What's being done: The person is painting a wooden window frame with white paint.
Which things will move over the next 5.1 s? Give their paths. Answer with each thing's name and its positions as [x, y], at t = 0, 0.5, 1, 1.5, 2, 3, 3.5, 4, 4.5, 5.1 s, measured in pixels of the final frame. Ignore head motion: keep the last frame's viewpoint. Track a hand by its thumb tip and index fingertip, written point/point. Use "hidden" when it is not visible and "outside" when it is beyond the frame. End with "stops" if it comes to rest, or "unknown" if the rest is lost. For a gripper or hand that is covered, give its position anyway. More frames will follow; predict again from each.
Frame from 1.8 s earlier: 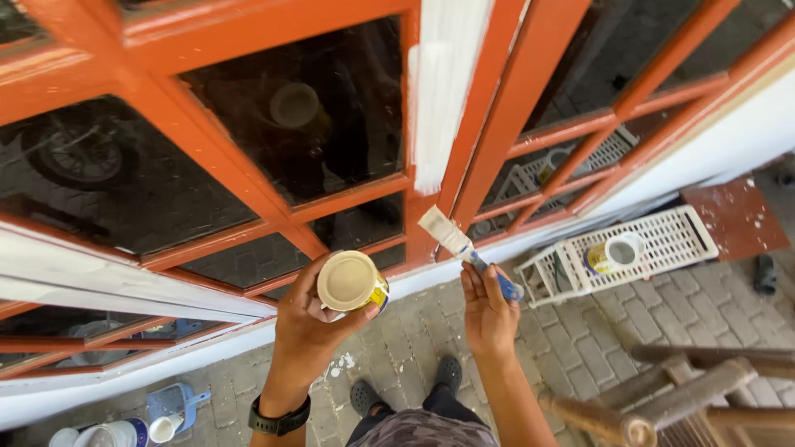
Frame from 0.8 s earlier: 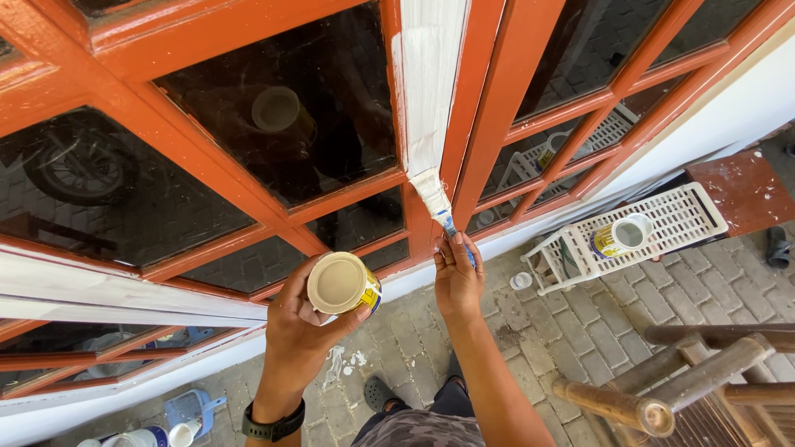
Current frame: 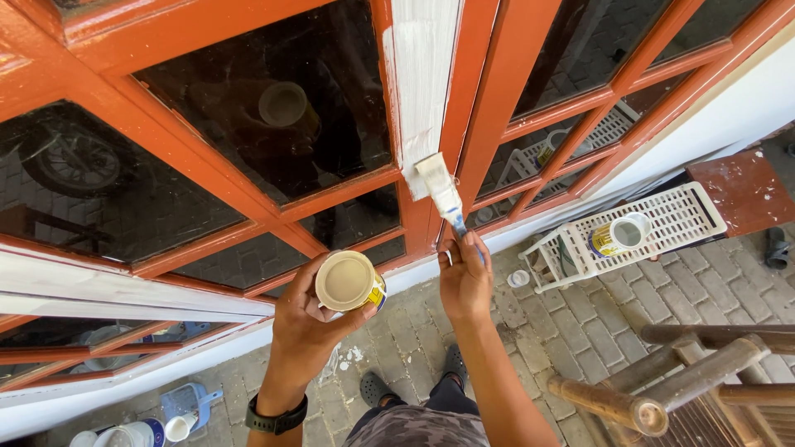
small yellow-labelled paint can: [350, 282] [346, 283] [351, 285] [351, 289] [362, 286] [354, 296] [352, 312] [354, 322] [327, 330] [298, 341]
blue-handled paintbrush: [452, 211] [442, 252] [440, 217] [442, 243] [457, 265] [490, 240] [442, 301] [379, 305] [353, 299] [307, 336]
left hand: [370, 309]/[344, 257] [367, 309]/[342, 259] [374, 313]/[346, 259] [373, 316]/[348, 262] [381, 314]/[359, 263] [376, 320]/[352, 270] [378, 332]/[347, 280] [381, 344]/[341, 291] [354, 350]/[315, 301] [326, 356]/[278, 314]
right hand: [471, 240]/[469, 234] [455, 269]/[455, 265] [458, 242]/[457, 237] [453, 261]/[455, 258] [466, 281]/[468, 280] [518, 262]/[514, 256] [470, 301]/[474, 283] [381, 296]/[389, 292] [353, 283]/[360, 277] [303, 327]/[313, 324]

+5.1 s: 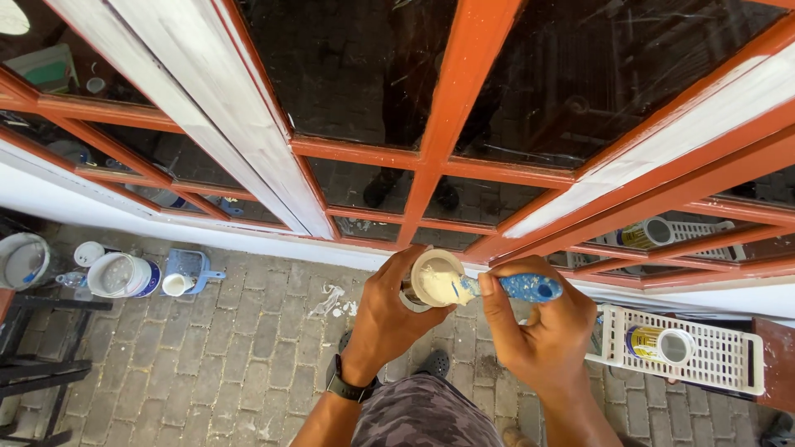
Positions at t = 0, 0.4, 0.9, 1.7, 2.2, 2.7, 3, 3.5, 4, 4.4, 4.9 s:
small yellow-labelled paint can: [434, 279] [442, 283] [486, 299] [508, 292] [503, 279] [496, 274] [490, 273] [467, 287] [464, 294] [454, 302] [448, 306]
blue-handled paintbrush: [487, 286] [529, 280] [595, 321] [573, 339] [583, 241] [558, 249] [552, 256] [540, 262] [531, 262] [521, 268] [502, 296]
left hand: [453, 307]/[427, 247] [464, 314]/[444, 249] [502, 332]/[493, 267] [522, 325]/[519, 264] [512, 313]/[511, 253] [503, 306]/[500, 245] [496, 305]/[495, 243] [472, 320]/[470, 256] [470, 327]/[467, 260] [461, 337]/[453, 270] [455, 337]/[448, 274]
right hand: [487, 276]/[498, 279] [553, 270]/[554, 275] [625, 327]/[631, 320] [588, 363]/[589, 350] [581, 267]/[576, 260] [557, 265]/[552, 262] [552, 270]/[546, 267] [541, 273]/[539, 271] [532, 273]/[530, 273] [521, 280]/[521, 280] [502, 306]/[501, 309]

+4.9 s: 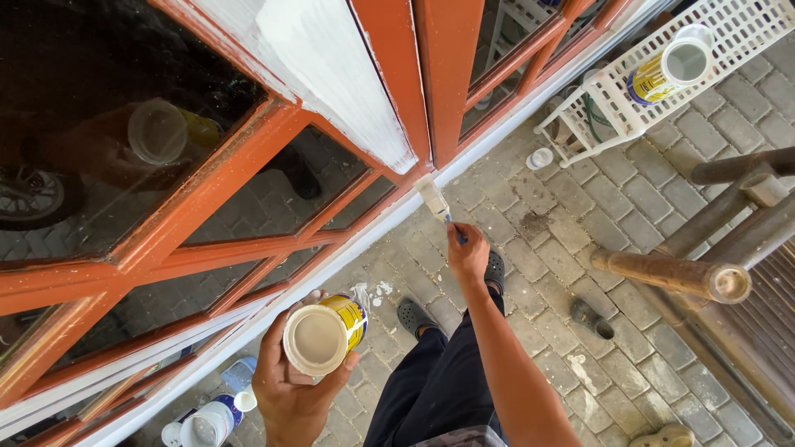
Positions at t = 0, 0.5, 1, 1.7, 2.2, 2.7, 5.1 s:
small yellow-labelled paint can: [323, 337] [333, 331] [338, 331] [310, 338] [275, 339] [262, 337] [295, 286]
blue-handled paintbrush: [445, 215] [430, 195] [429, 194] [416, 185] [363, 177] [239, 156] [258, 94]
left hand: [352, 358]/[302, 306] [363, 353]/[313, 299] [366, 354]/[318, 298] [337, 364]/[294, 304] [301, 367]/[257, 304] [287, 368]/[254, 300] [318, 318]/[283, 252]
right hand: [450, 224]/[455, 225] [436, 202]/[440, 205] [435, 204]/[440, 205] [427, 200]/[437, 197] [376, 211]/[392, 193] [261, 208]/[296, 175] [373, 277]/[357, 168]

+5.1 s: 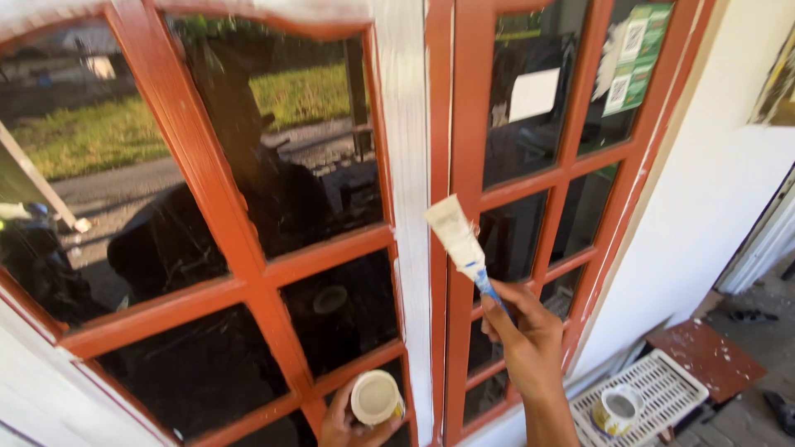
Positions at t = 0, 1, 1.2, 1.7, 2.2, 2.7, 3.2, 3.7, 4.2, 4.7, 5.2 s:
small yellow-labelled paint can: [378, 399] outside outside outside outside outside [409, 438] [400, 444] outside outside outside
blue-handled paintbrush: [476, 269] outside outside outside outside outside [447, 412] [432, 394] [430, 402] [428, 411] [431, 416]
left hand: [393, 417]/[370, 379] outside/[383, 435] outside/[383, 442] outside outside outside/[403, 434] outside/[400, 415] outside/[387, 422] outside/[389, 429] outside/[393, 428] outside/[395, 429]
right hand: [488, 301]/[486, 283] outside/[470, 441] outside/[452, 439] outside outside outside [455, 423]/[454, 423] [438, 403]/[436, 405] [437, 411]/[435, 417] [435, 418]/[436, 428] [437, 421]/[441, 437]

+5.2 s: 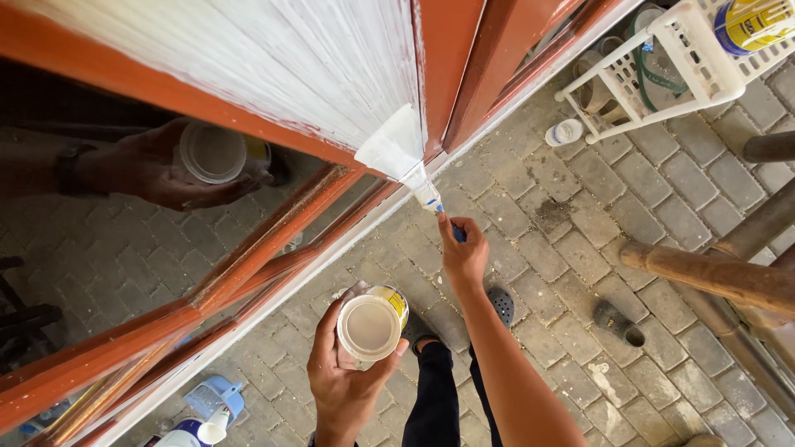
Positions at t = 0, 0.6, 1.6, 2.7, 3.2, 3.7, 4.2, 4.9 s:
small yellow-labelled paint can: [373, 324] [373, 324] [368, 340] [296, 407] [293, 388] [262, 418] outside [198, 418]
blue-handled paintbrush: [434, 205] [441, 220] [422, 200] [379, 225] [365, 203] [277, 208] hidden hidden
left hand: [400, 345]/[350, 292] [401, 345]/[353, 294] [397, 363]/[346, 308] [336, 439]/[275, 360] [327, 426]/[274, 342] outside/[253, 365] outside/[197, 392] outside/[167, 347]
right hand: [441, 216]/[449, 229] [452, 234]/[456, 238] [437, 217]/[439, 222] [406, 274]/[413, 266] [393, 260]/[404, 250] [322, 298]/[352, 272] unknown

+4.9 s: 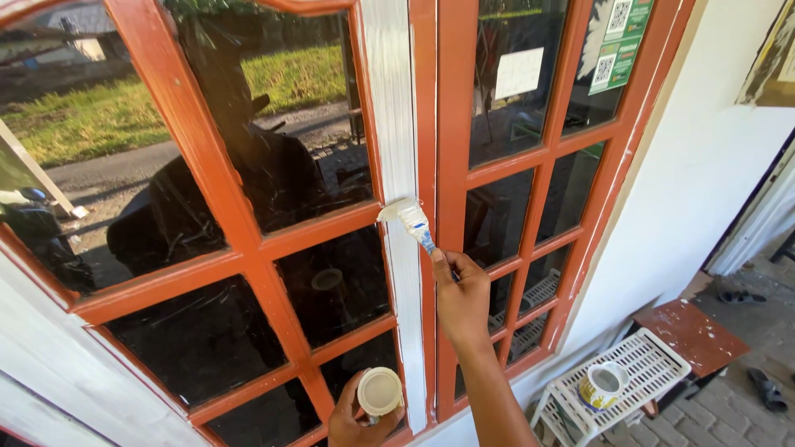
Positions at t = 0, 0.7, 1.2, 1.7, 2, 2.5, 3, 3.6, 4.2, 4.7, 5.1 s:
small yellow-labelled paint can: [379, 392] [382, 384] [383, 377] [385, 369] [393, 366] [393, 406] outside outside outside outside outside
blue-handled paintbrush: [422, 235] [434, 183] [441, 148] [432, 178] [455, 278] [499, 362] [465, 418] [388, 439] [405, 442] [417, 436] [432, 433]
right hand: [436, 253]/[431, 262] [449, 201]/[439, 210] [458, 173]/[446, 183] [445, 203]/[440, 210] [469, 299]/[465, 296] [530, 382]/[525, 372] [492, 403]/[491, 404] [390, 422]/[403, 424] [408, 423]/[419, 422] [425, 415]/[435, 418] [440, 409]/[449, 414]

